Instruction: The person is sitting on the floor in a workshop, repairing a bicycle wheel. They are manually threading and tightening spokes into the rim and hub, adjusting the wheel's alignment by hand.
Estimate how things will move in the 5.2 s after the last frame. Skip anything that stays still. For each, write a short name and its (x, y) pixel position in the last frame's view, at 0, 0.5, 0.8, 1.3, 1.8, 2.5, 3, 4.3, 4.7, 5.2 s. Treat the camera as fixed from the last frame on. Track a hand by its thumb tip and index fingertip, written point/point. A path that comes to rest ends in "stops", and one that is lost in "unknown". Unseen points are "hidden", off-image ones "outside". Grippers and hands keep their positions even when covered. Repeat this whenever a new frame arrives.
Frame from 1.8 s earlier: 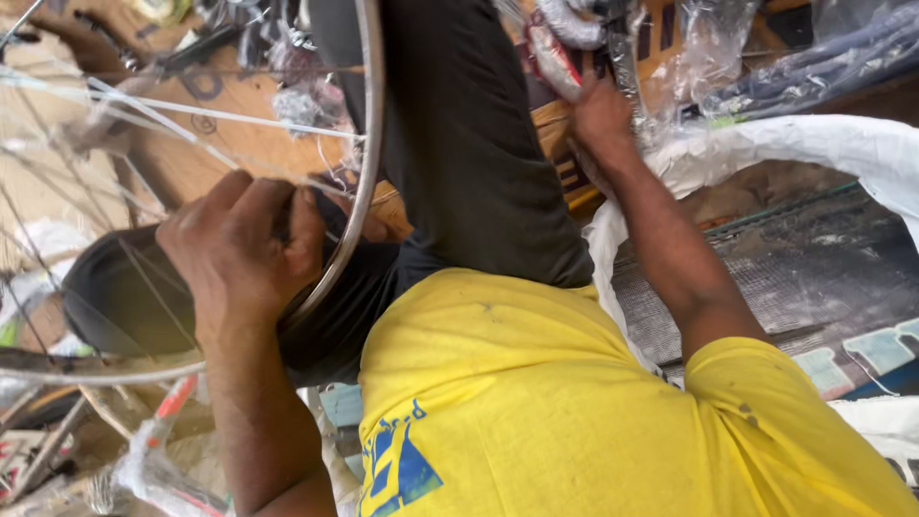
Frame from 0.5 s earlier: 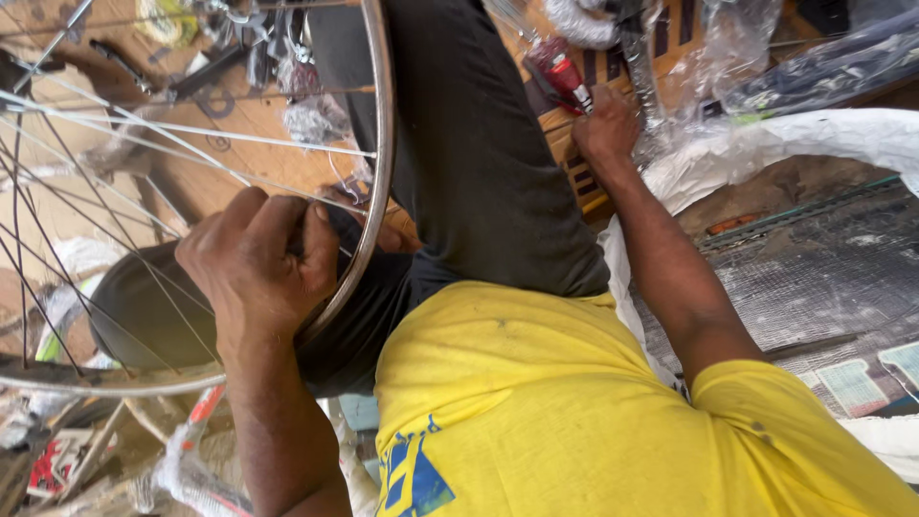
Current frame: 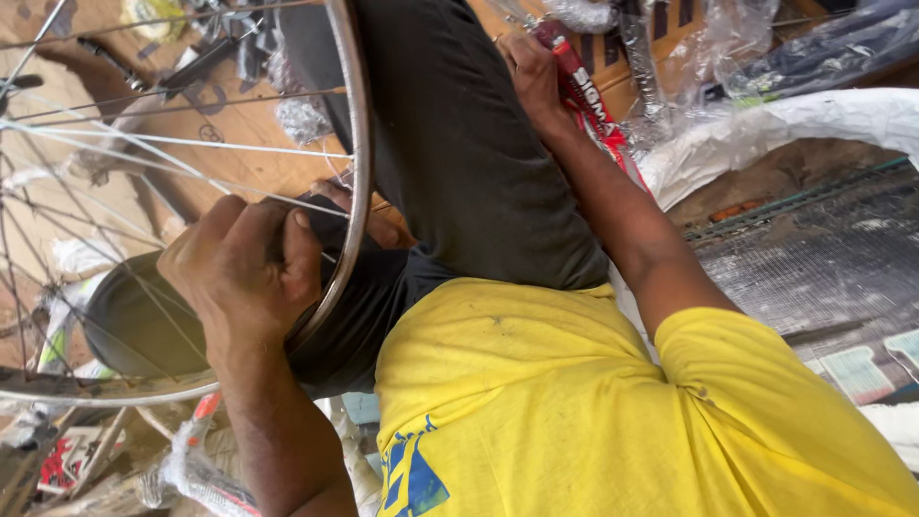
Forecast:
spoked bicycle wheel: (122, 158) (134, 162) (125, 159) (268, 101) (202, 144) (164, 192) (154, 209) (204, 214) (222, 222) (242, 226)
left hand: (296, 212)/(285, 226) (327, 195)/(313, 206) (351, 217)/(327, 223) (488, 241)/(470, 237) (456, 178)/(431, 177) (436, 172)/(421, 169) (414, 146)/(396, 137) (411, 174)/(402, 166) (404, 176)/(394, 169) (397, 175)/(387, 161)
right hand: (500, 45)/(501, 38) (516, 50)/(532, 23) (529, 34)/(541, 27) (568, 6)/(573, 3) outside outside/(501, 6) (474, 186)/(464, 180) (446, 172)/(463, 177) (441, 174)/(460, 180) (441, 179)/(457, 192)

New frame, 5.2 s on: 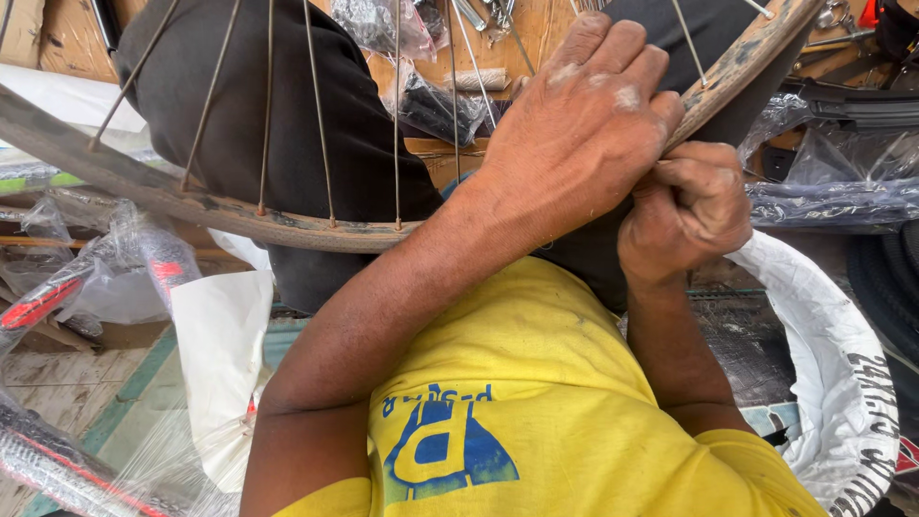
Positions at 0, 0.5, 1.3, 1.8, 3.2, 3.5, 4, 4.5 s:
spoked bicycle wheel: (373, 72) (384, 73) (376, 74) (395, 23) (386, 24) (393, 15) (391, 2) (389, 13)
left hand: (654, 127)/(645, 107) (648, 135)/(638, 120) (651, 143)/(655, 128) (640, 144)/(634, 127) (646, 131)/(643, 119) (652, 131)/(649, 119) (653, 134)/(647, 119) (645, 134)/(640, 119)
right hand: (636, 153)/(659, 173) (644, 155)/(673, 166) (650, 147)/(684, 159) (648, 153)/(666, 150) (652, 148)/(667, 149) (648, 153)/(673, 145) (649, 147)/(667, 148) (654, 147)/(668, 150)

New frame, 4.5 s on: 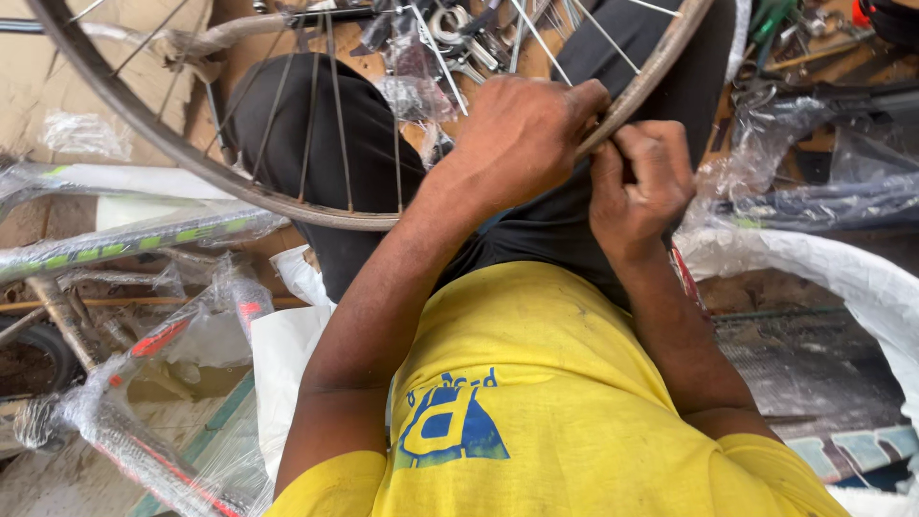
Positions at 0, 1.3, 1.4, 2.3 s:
spoked bicycle wheel: (366, 57) (367, 54) (354, 59) (385, 21)
right hand: (602, 132)/(612, 131) (593, 133)/(607, 134) (596, 133)/(604, 133) (486, 69)/(493, 62)

